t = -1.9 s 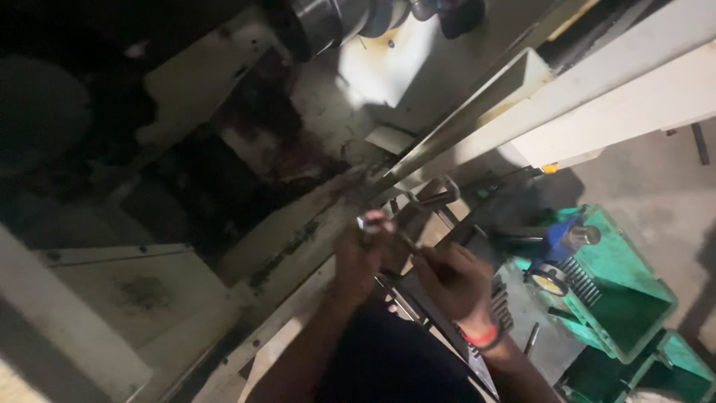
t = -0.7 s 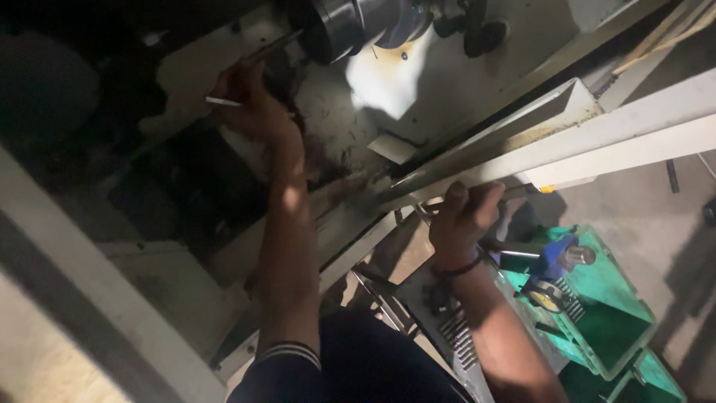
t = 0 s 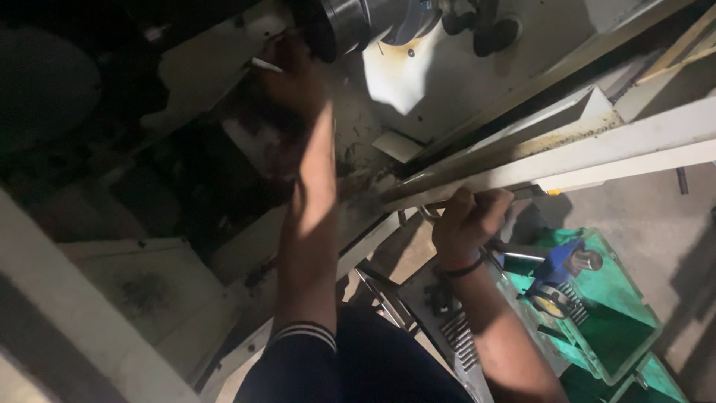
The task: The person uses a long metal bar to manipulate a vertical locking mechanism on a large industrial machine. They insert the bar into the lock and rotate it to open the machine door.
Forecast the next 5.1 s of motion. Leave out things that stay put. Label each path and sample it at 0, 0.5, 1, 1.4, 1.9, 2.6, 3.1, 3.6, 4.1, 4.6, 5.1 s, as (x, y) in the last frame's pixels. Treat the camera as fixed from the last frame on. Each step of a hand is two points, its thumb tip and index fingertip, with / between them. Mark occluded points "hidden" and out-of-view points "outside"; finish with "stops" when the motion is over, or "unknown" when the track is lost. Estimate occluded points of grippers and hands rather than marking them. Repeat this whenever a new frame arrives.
machined steel rod: (266, 65) (257, 66) (270, 34) (283, 3) (257, 31) (184, 71) (229, 75) (178, 197) outside outside outside
machined steel rod: hidden hidden hidden (474, 162) (461, 169) (452, 143) (417, 146) (356, 153) (226, 166) hidden hidden
sliding machine door with windows: (67, 319) (67, 319) (67, 319) (67, 319) (67, 319) (67, 319) (67, 319) (67, 319) hidden outside outside
sliding machine door with windows: (582, 148) (582, 148) (582, 148) (582, 148) (582, 148) (582, 148) (582, 148) outside (471, 37) (356, 89) (361, 67)
left hand: (293, 38)/(282, 37) (287, 38)/(274, 35) outside (320, 4)/outside (282, 10)/(273, 15) (190, 33)/(196, 26) (245, 61)/(235, 64) (209, 192)/(201, 175) outside outside outside
right hand: (468, 193)/(476, 195) (463, 197)/(474, 200) (467, 147)/(475, 156) (456, 141)/(470, 149) (443, 160)/(460, 163) (450, 139)/(460, 138) (439, 148)/(442, 148) (320, 85)/(368, 62) (168, 164)/(298, 118) (201, 27)/outside outside/(233, 12)

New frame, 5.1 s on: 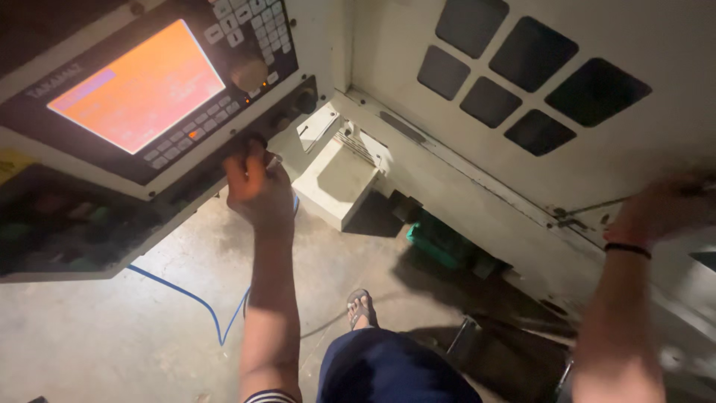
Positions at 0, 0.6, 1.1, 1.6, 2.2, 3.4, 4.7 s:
machined steel rod: (272, 165) (349, 246) (431, 326) outside outside outside outside
sliding machine door with windows: (520, 95) outside stops
sliding machine door with windows: (694, 257) outside stops
left hand: (263, 153)/(256, 142) (366, 247)/(355, 241) (378, 334)/(377, 322) outside/(527, 394) outside outside outside
right hand: (692, 183)/(679, 185) (654, 197)/(706, 203) outside outside outside outside outside

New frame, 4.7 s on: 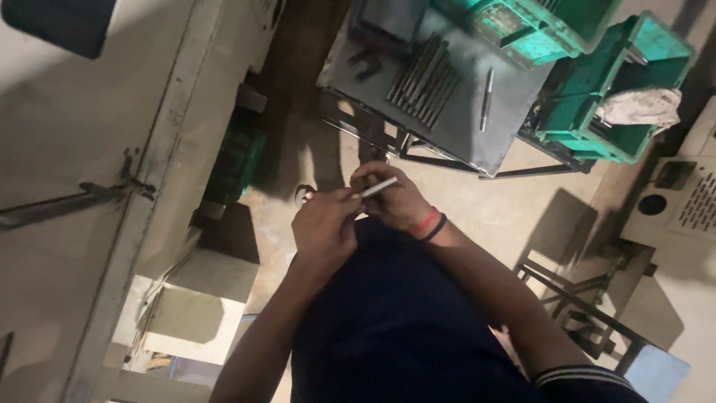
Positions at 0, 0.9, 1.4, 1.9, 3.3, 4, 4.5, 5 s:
machined steel rod: (367, 193) (329, 204) (352, 202) (402, 199) (357, 51) (333, 86) (393, 137) (436, 171)
black snap gauge: (375, 193) (339, 195) (379, 165) (445, 193) (546, 198) (502, 170) (435, 166) (453, 199)
small U-shaped gauge: (365, 63) (365, 63) (365, 63) (365, 63) (369, 54) (362, 76) (423, 133) (435, 159)
left hand: (354, 210)/(356, 204) (357, 215)/(319, 204) (366, 211)/(356, 214) (417, 223)/(410, 201) (369, 60)/(347, 43) (360, 86)/(339, 91) (421, 155)/(402, 153) (425, 188)/(424, 169)
right hand: (369, 181)/(358, 178) (326, 184)/(312, 180) (365, 126)/(358, 139) (415, 176)/(392, 174) (545, 174)/(536, 173) (493, 144)/(487, 142) (417, 141)/(406, 146) (422, 164)/(414, 178)

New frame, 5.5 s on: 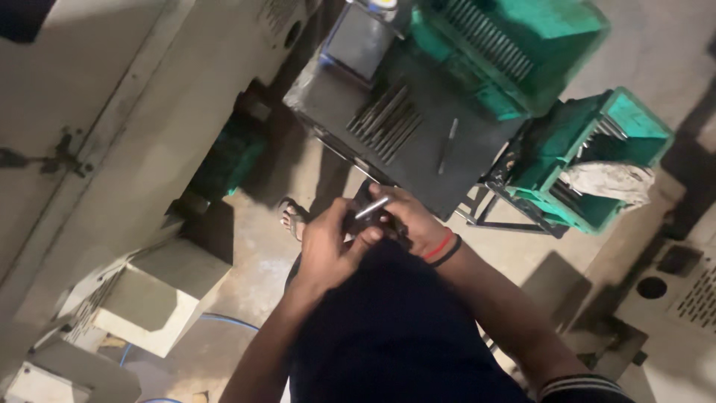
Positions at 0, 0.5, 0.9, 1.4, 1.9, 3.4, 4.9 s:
machined steel rod: (367, 210) (424, 113) outside hidden hidden hidden hidden
machined steel rod: (447, 146) (447, 146) (447, 146) (447, 146) (455, 135) (378, 230) (347, 153)
black snap gauge: (397, 229) (479, 214) (522, 206) (542, 285) (546, 239) (396, 257) (399, 219)
small U-shaped gauge: (367, 197) (477, 174) (551, 163) (585, 238) (585, 188) (365, 229) (353, 158)
left hand: (369, 225)/(354, 216) (435, 115)/(424, 102) outside outside (471, 148)/(467, 149) (345, 244)/(349, 240) (355, 162)/(352, 170)
right hand: (377, 189)/(371, 206) (477, 177)/(466, 199) (530, 186)/(510, 197) (554, 268)/(545, 267) (561, 214)/(543, 214) (390, 210)/(380, 217) (412, 194)/(394, 199)

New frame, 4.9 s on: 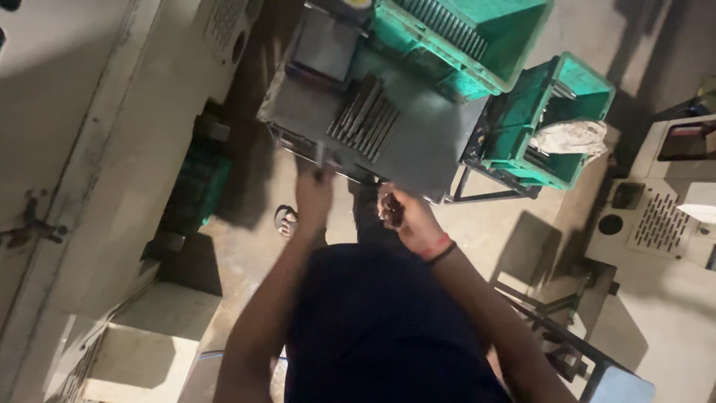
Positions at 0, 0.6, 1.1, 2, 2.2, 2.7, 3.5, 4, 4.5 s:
machined steel rod: (320, 160) (360, 165) (399, 197) (353, 212) (312, 185) (259, 224) (380, 107) (432, 22) hidden
black snap gauge: (390, 208) (396, 196) (401, 201) (398, 182) (394, 168) (330, 98) (320, 113) stops
small U-shaped gauge: (330, 160) (317, 96) stops
left hand: (331, 165)/(330, 174) (353, 178)/(354, 169) (381, 205)/(383, 193) (371, 199)/(362, 210) (329, 184)/(322, 197) (273, 220)/(268, 230) (307, 193)/(292, 170) (276, 215)/(260, 204) (270, 207)/(255, 198)
right hand: (396, 181)/(379, 190) (400, 194)/(396, 181) (392, 183)/(388, 179) (397, 169)/(387, 171) (389, 153)/(386, 151) (329, 95)/(335, 89) (385, 99)/(402, 70) (422, 22)/outside (422, 33)/(433, 8)

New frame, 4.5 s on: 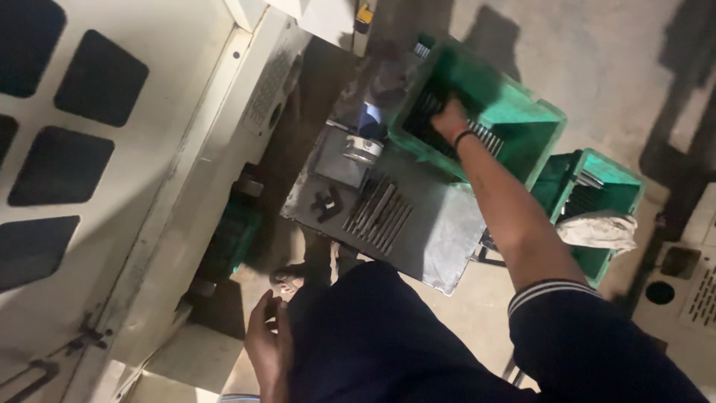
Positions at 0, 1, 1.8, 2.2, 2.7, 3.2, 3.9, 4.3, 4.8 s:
dark steel rod: hidden hidden hidden hidden hidden (387, 231) (387, 231) (387, 231) (379, 246)
left hand: (281, 303)/(267, 291) (287, 291)/(277, 276) (284, 292)/(273, 279) (276, 299)/(265, 286) (274, 299)/(262, 289) (272, 301)/(260, 291) (259, 312)/(249, 302) (190, 361)/(169, 355) outside
right hand: (433, 111)/(444, 88) (421, 124)/(428, 113) (414, 119)/(419, 97) (412, 118)/(414, 97) (411, 118)/(417, 112) (410, 118)/(408, 102) (418, 97)/(427, 97) (391, 209)/(404, 202) (415, 226)/(419, 220)

